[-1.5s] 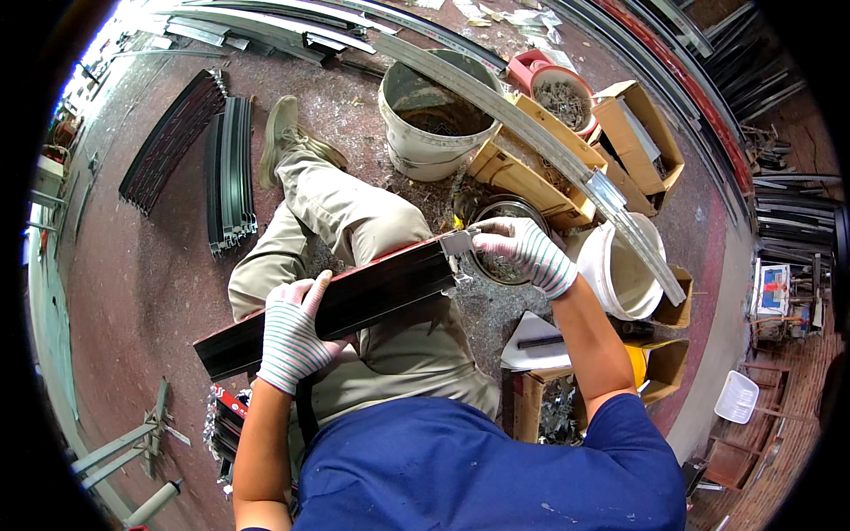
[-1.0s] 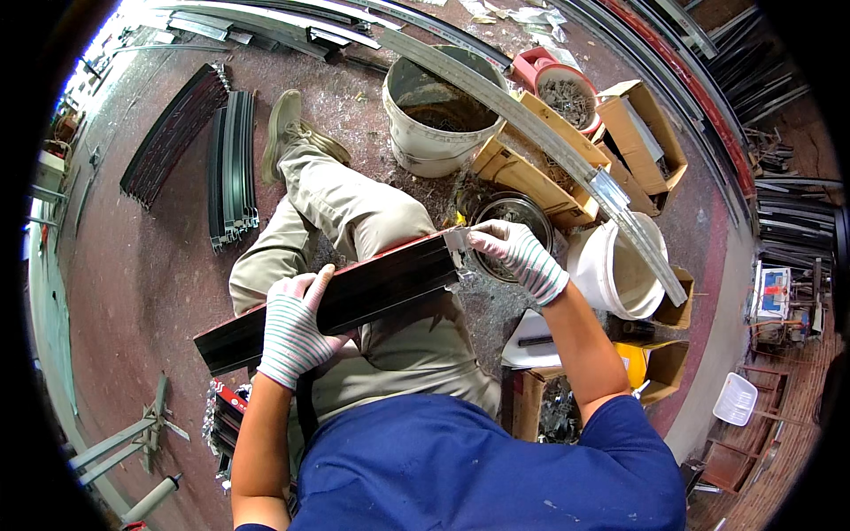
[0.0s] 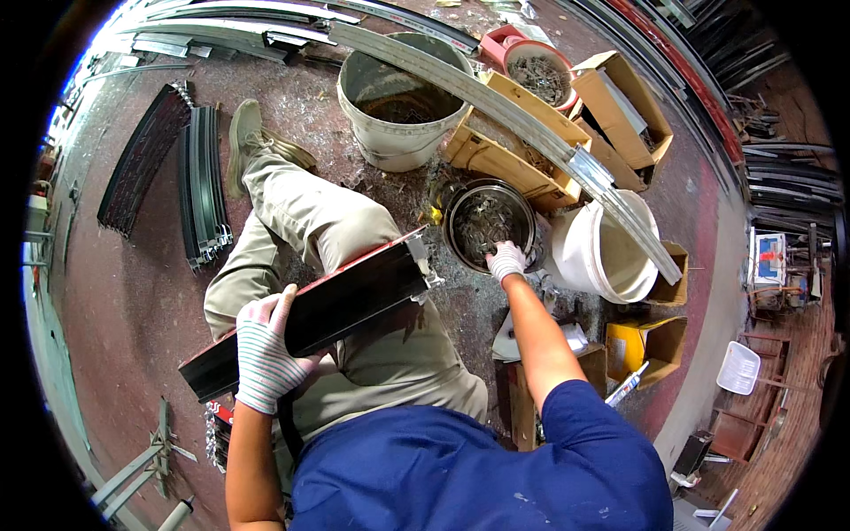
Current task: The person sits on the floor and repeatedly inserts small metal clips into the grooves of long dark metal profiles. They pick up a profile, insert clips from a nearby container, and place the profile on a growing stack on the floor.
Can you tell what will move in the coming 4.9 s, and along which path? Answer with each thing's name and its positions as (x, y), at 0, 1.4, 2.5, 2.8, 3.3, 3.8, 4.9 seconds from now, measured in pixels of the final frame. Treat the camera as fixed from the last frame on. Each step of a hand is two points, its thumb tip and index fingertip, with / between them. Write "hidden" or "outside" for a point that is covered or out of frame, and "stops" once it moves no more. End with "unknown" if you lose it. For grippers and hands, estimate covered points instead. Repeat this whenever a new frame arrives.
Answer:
long black metal profile with red film: (311, 319) (293, 301) (299, 293) (304, 292) (289, 319) (142, 280) (287, 319)
left hand: (314, 352)/(291, 284) (300, 346)/(288, 271) (298, 343)/(286, 269) (303, 342)/(294, 269) (323, 315)/(303, 292) (152, 303)/(133, 292) (238, 342)/(264, 331)
right hand: (485, 254)/(494, 246) (429, 213)/(423, 209) (406, 234)/(394, 220) (415, 243)/(407, 210) (458, 265)/(465, 243) (450, 236)/(453, 218) (335, 280)/(326, 263)

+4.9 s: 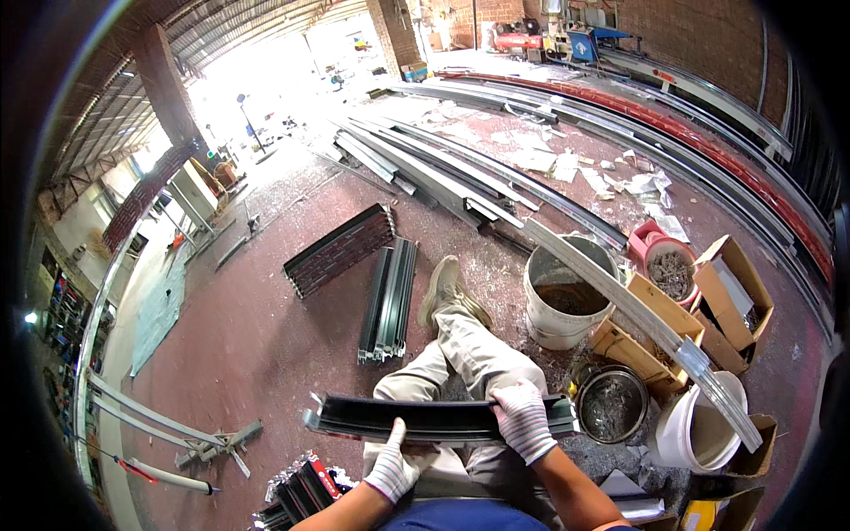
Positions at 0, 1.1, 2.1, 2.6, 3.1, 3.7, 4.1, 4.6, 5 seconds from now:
long black metal profile with red film: (444, 421) (463, 415) (458, 417) (452, 421) (451, 423) (451, 420) (453, 417) (462, 424) (463, 426)
left hand: (397, 419)/(415, 424) (452, 407)/(432, 408) (458, 403)/(437, 403) (453, 405)/(432, 407) (452, 406)/(433, 406) (453, 406)/(434, 404) (447, 407)/(431, 406) stops
right hand: (492, 408)/(491, 394) (592, 420)/(596, 420) (606, 421)/(610, 418) (595, 421)/(599, 418) (609, 418)/(611, 415) (617, 349)/(621, 348) (604, 370)/(604, 349) (608, 380)/(607, 381) (591, 376)/(594, 381)

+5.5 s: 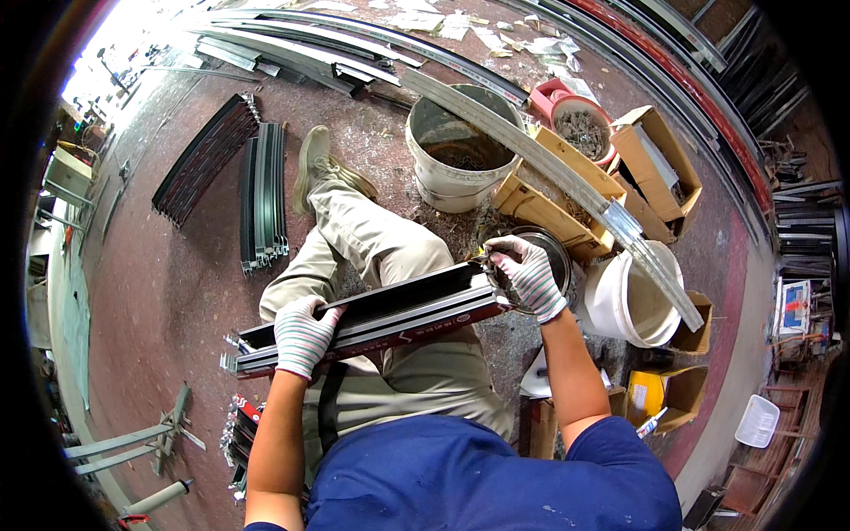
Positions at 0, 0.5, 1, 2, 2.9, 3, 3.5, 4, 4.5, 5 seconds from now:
silver metal corner clip: hidden hidden hidden hidden (631, 237) (631, 237) (634, 238) (565, 257) (505, 278) (505, 279)
right hand: (492, 256)/(487, 245) (491, 256)/(486, 247) (490, 258)/(486, 250) (472, 265)/(467, 257) (623, 249)/(645, 228) (621, 246)/(641, 225) (626, 250)/(644, 230) (573, 268)/(574, 256) (531, 269)/(519, 270) (532, 266)/(524, 267)

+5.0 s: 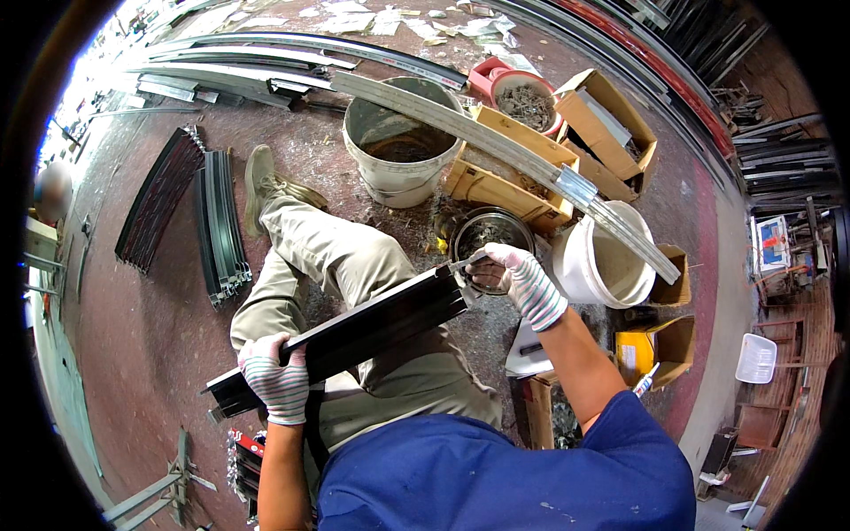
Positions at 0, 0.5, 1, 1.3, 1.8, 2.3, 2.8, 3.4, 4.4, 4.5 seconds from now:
silver metal corner clip: (464, 265) (461, 265) (461, 268) (459, 265) (459, 266) (457, 266) (457, 260) (446, 259) (456, 259) (455, 259)
silver metal corner clip: hidden hidden hidden hidden hidden hidden hidden (565, 179) (516, 248) (506, 255)
right hand: (488, 248)/(481, 250) (485, 254)/(478, 255) (476, 260)/(474, 259) (473, 258)/(472, 257) (470, 258)/(469, 260) (469, 255)/(462, 262) (496, 248)/(476, 239) (548, 195)/(574, 170) (540, 241)/(526, 244) (532, 248)/(517, 249)

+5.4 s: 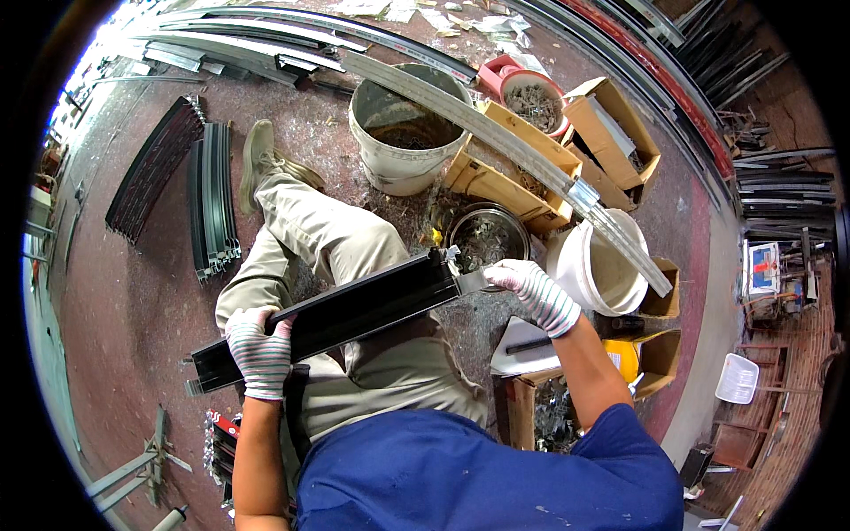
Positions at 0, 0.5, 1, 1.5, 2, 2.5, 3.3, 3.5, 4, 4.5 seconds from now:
silver metal corner clip: (471, 281) (470, 277) (457, 278) stops
right hand: (485, 278)/(479, 279) (501, 251)/(480, 254) (511, 258)/(478, 249) (490, 272)/(494, 268) (476, 276)/(482, 271) (472, 275)/(477, 268) (478, 270)/(483, 267) (485, 264)/(488, 265) (499, 252)/(497, 249) (488, 275)/(483, 261)

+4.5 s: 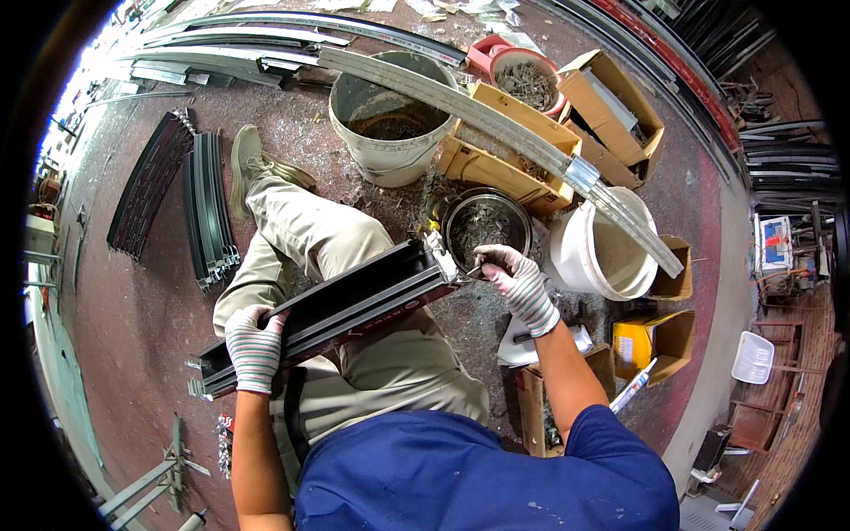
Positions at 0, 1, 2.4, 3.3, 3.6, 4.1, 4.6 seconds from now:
long black metal profile with red film: (324, 316) (324, 316) (305, 323) (219, 426) (244, 494) (287, 504) (284, 497)
left hand: (283, 311)/(270, 314) (283, 312)/(269, 312) (304, 298)/(293, 302) (207, 427)/(217, 435) (239, 503)/(250, 508) (280, 511)/(290, 514) (277, 502)/(283, 506)
right hand: (482, 266)/(476, 251) (473, 279)/(467, 270) (278, 512)/(226, 507) (291, 314)/(249, 302) (392, 182)/(375, 159) (492, 122)/(476, 99) (488, 132)/(473, 103)

